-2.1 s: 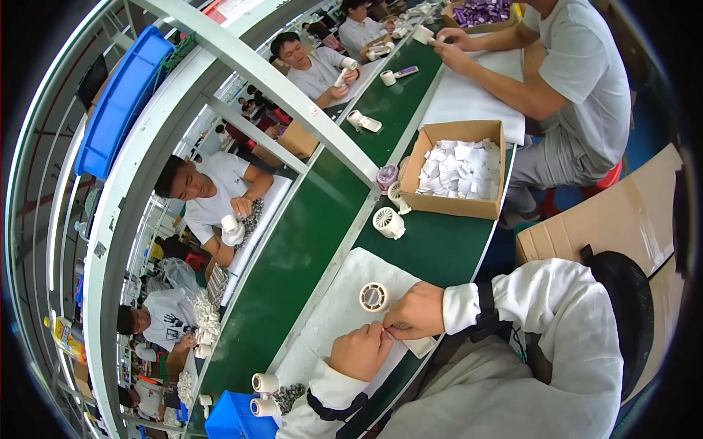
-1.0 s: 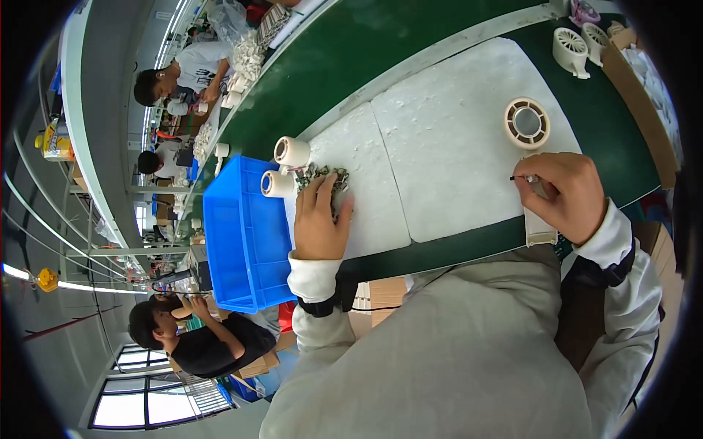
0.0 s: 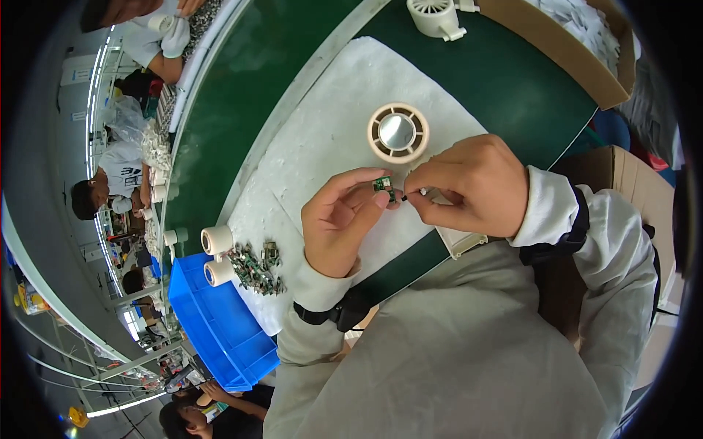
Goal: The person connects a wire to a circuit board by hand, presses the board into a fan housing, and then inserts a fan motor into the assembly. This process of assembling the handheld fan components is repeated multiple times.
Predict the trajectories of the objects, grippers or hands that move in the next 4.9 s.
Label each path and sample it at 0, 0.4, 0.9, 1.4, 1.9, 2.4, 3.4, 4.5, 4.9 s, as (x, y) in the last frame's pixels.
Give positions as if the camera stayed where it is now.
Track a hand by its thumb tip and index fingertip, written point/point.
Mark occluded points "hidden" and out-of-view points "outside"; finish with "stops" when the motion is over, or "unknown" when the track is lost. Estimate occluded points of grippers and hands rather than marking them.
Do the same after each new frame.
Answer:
cream handheld fan housing: (423, 176) (427, 164) (420, 175) (425, 162) (413, 160) (410, 157) (412, 160) (413, 159) (417, 175)
small green circuit board: (383, 188) (398, 193) (400, 208) (402, 196) (394, 178) (397, 181) (408, 186) (408, 187) (411, 202)
left hand: (382, 202)/(379, 168) (392, 209)/(393, 175) (389, 219)/(396, 188) (394, 214)/(400, 187) (387, 189)/(388, 161) (392, 196)/(394, 166) (392, 202)/(404, 179) (393, 204)/(404, 179) (398, 216)/(410, 191)
right hand: (425, 199)/(417, 192) (429, 192)/(422, 185) (426, 203)/(414, 193) (424, 195)/(415, 186) (424, 193)/(412, 183) (427, 188)/(419, 178) (427, 195)/(425, 183) (425, 198)/(423, 185) (429, 210)/(423, 193)

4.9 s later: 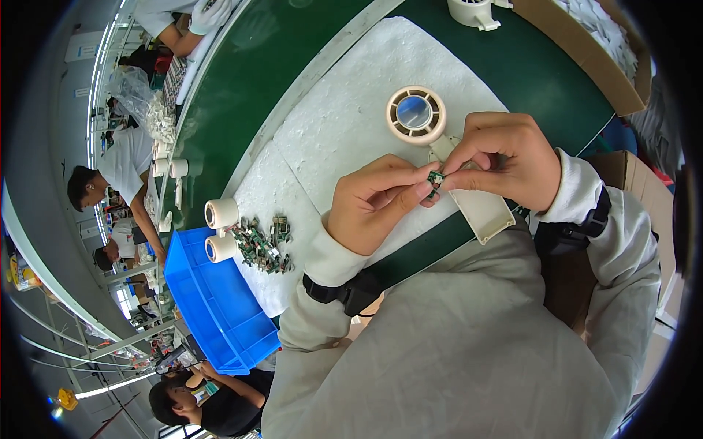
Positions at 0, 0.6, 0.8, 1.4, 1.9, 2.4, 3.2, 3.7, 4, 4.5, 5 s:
cream handheld fan housing: (444, 154) (451, 146) (451, 147) (452, 148) (453, 148) (454, 149) (462, 146) (422, 134) (297, 82) (297, 27) (297, 27)
small green circuit board: (435, 180) (429, 171) (431, 171) (430, 172) (431, 173) (432, 174) (436, 173) (378, 158) (343, 105) (274, 19) (274, 19)
left hand: (421, 194)/(435, 169) (422, 183)/(436, 154) (423, 184)/(438, 155) (423, 185)/(438, 157) (426, 185)/(438, 157) (426, 188)/(438, 159) (436, 182)/(444, 147) (420, 163)/(394, 115) (328, 144)/(303, 110) (438, 184)/(443, 159) (439, 183)/(442, 168)
right hand: (453, 189)/(449, 171) (457, 182)/(449, 162) (460, 181)/(452, 163) (459, 182)/(453, 163) (458, 182)/(454, 164) (457, 183)/(452, 164) (470, 174)/(461, 152) (473, 184)/(448, 126) (463, 193)/(441, 135) (458, 191)/(446, 171) (459, 189)/(447, 173)

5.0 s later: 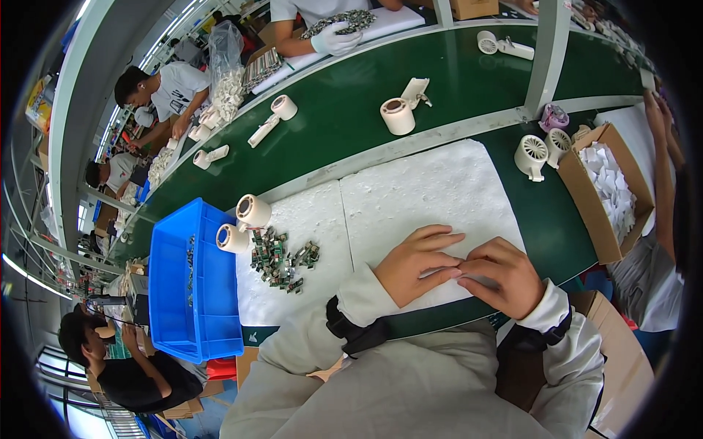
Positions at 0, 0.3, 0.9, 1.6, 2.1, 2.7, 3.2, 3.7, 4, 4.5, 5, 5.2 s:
left hand: (453, 276)/(459, 266) (453, 281)/(459, 269) (445, 261)/(459, 249) stops
right hand: (466, 285)/(464, 271) (466, 289)/(463, 274) (465, 289)/(452, 259) (465, 289)/(454, 260) (464, 290)/(454, 260) (464, 290)/(455, 261) (465, 291)/(456, 261) (464, 291)/(455, 262) (464, 290)/(455, 261) (464, 290)/(455, 261) (466, 287)/(457, 262) (468, 280)/(462, 265)

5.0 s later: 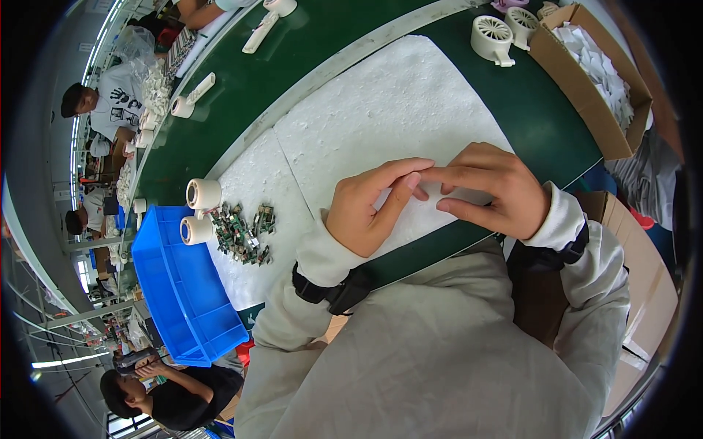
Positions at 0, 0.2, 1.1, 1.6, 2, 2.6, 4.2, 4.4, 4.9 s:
cream handheld fan housing: (271, 19) (271, 19) (271, 19) (271, 19) (271, 19) outside (452, 173) (447, 175) (440, 170)
left hand: (416, 183)/(430, 166) (417, 191)/(428, 175) (428, 192)/(431, 186) (317, 80)/(312, 67) (278, 32)/(269, 20) (313, 31)/(330, 12) (393, 196)/(378, 198) (369, 210)/(354, 209) (268, 230)/(261, 217)
right hand: (450, 209)/(430, 181) (451, 200)/(438, 183) (452, 193)/(449, 183) (453, 198)/(456, 193) (442, 191)/(442, 185) (441, 191)/(439, 185) (413, 193)/(409, 179) (412, 197)/(406, 183) (407, 185)/(406, 172)

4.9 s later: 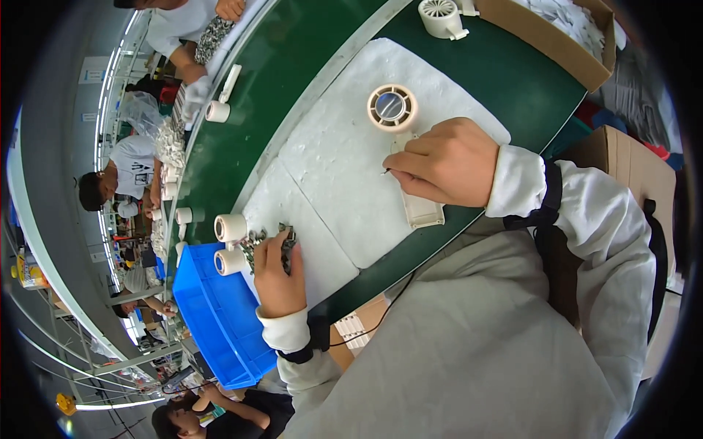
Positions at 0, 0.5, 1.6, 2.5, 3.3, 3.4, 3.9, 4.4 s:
cream handheld fan housing: (404, 148) (406, 147) (421, 177) (417, 158) (410, 156) (411, 155) (410, 155) (411, 165)
small green circuit board: hidden (314, 212) (384, 159) (397, 168) (401, 169) (401, 168) (399, 171) (402, 184)
left hand: (295, 249)/(286, 239) (309, 229)/(300, 205) (374, 178)/(377, 155) (393, 184)/(392, 155) (397, 186)/(396, 161) (394, 187)/(394, 161) (389, 186)/(392, 161) (394, 194)/(402, 174)
right hand: (404, 177)/(400, 166) (405, 167)/(403, 160) (419, 166)/(413, 156) (426, 163)/(414, 151) (424, 166)/(414, 156) (424, 165)/(414, 155) (423, 171)/(412, 160) (424, 178)/(414, 166)

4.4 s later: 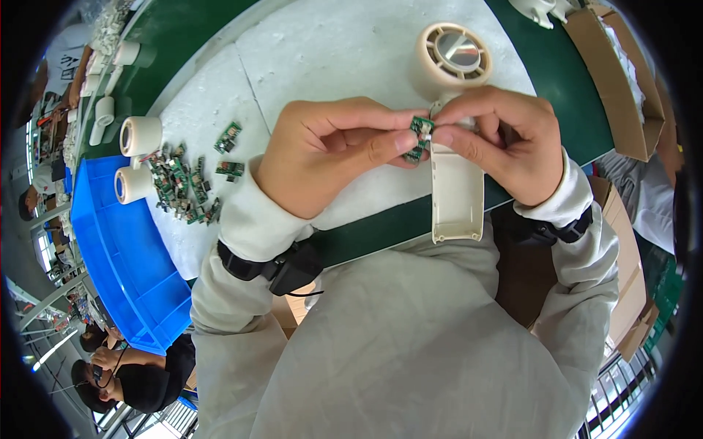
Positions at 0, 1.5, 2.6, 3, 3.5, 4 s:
cream handheld fan housing: (455, 119) (450, 110) (453, 111) (451, 111) (446, 110) (469, 103)
small green circuit board: (420, 134) (419, 110) (423, 114) (424, 120) (406, 112) (432, 100)
left hand: (405, 143)/(421, 121) (400, 120)/(415, 93) (402, 127)/(423, 102) (400, 137)/(422, 108) (390, 136)/(416, 100) (404, 132)/(436, 91)
right hand: (443, 138)/(439, 117) (449, 145)/(443, 131) (456, 121)/(456, 107) (452, 127)/(450, 115) (436, 129)/(438, 117) (445, 130)/(447, 119)

